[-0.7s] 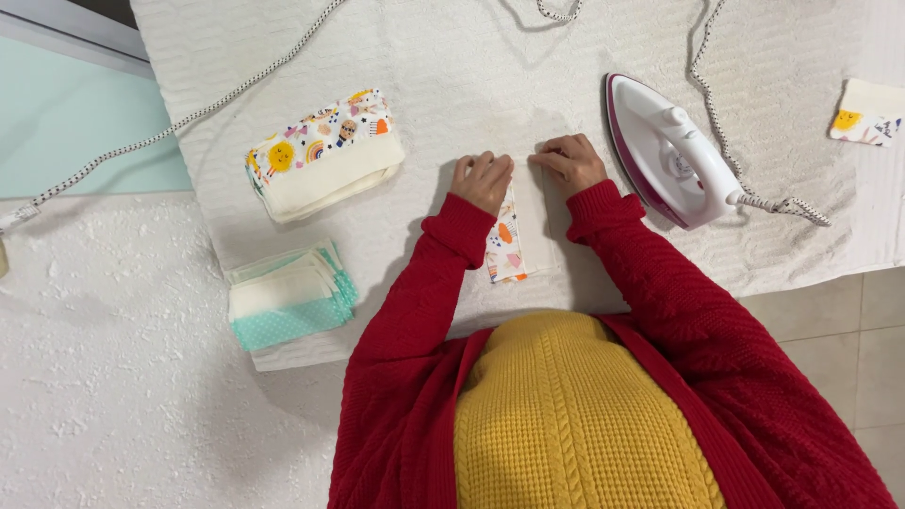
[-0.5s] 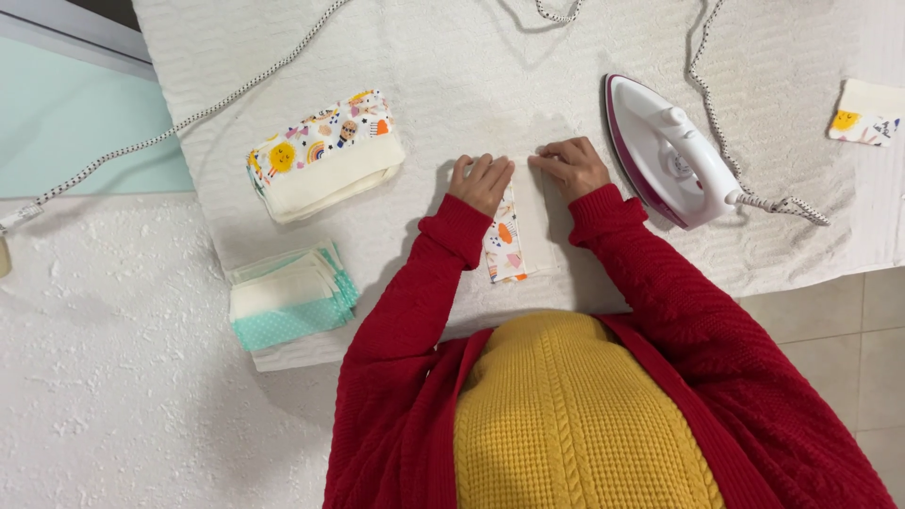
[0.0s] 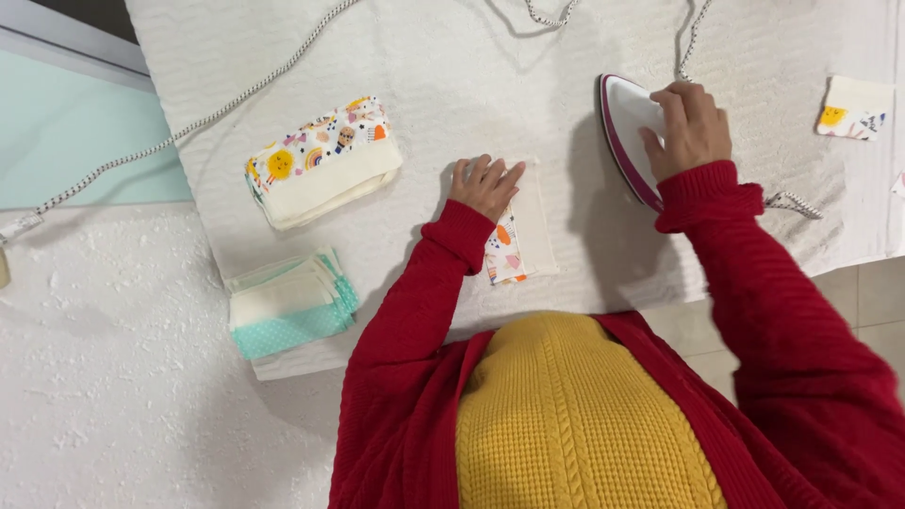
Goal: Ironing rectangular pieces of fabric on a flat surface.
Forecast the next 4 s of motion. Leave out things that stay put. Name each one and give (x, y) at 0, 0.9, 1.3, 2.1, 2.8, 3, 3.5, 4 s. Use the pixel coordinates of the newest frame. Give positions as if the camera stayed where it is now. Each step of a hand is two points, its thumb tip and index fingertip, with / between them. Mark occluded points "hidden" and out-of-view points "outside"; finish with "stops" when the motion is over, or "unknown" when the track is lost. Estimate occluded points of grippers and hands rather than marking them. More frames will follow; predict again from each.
white and magenta corded iron: (660, 147) (592, 174) (564, 167) (531, 161) (484, 154) (485, 152) (485, 154) (482, 160)
left hand: (512, 188)/(518, 164) (506, 187)/(506, 166) (482, 187)/(478, 170) (445, 183)/(442, 177) (410, 191)/(414, 194) (417, 186)/(414, 187) (410, 188)/(408, 185) (402, 194)/(405, 188)
right hand: (649, 123)/(664, 99) (583, 187)/(621, 169) (559, 181)/(591, 158) (525, 181)/(555, 154) (479, 173)/(509, 144) (476, 170)/(505, 143) (477, 173)/(506, 145) (472, 178)/(500, 152)

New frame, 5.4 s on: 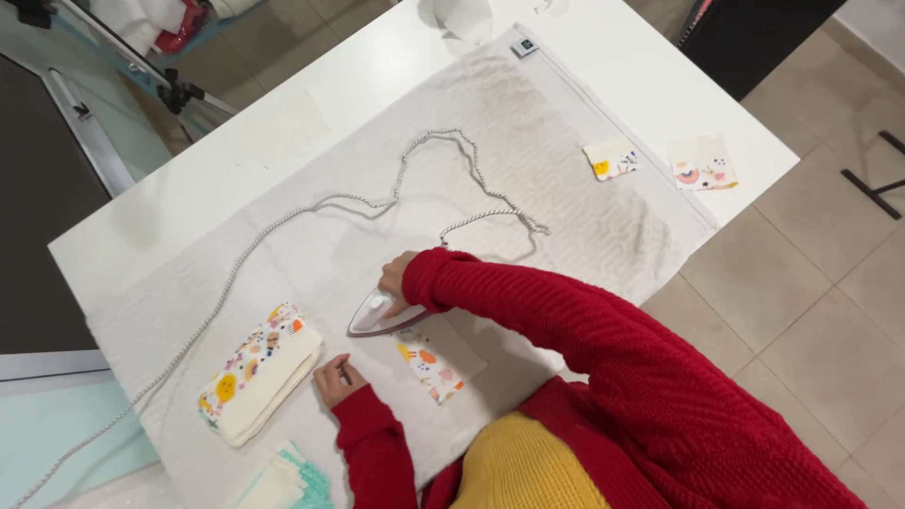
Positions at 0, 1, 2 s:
white and magenta corded iron: (390, 305) (394, 311) (409, 302)

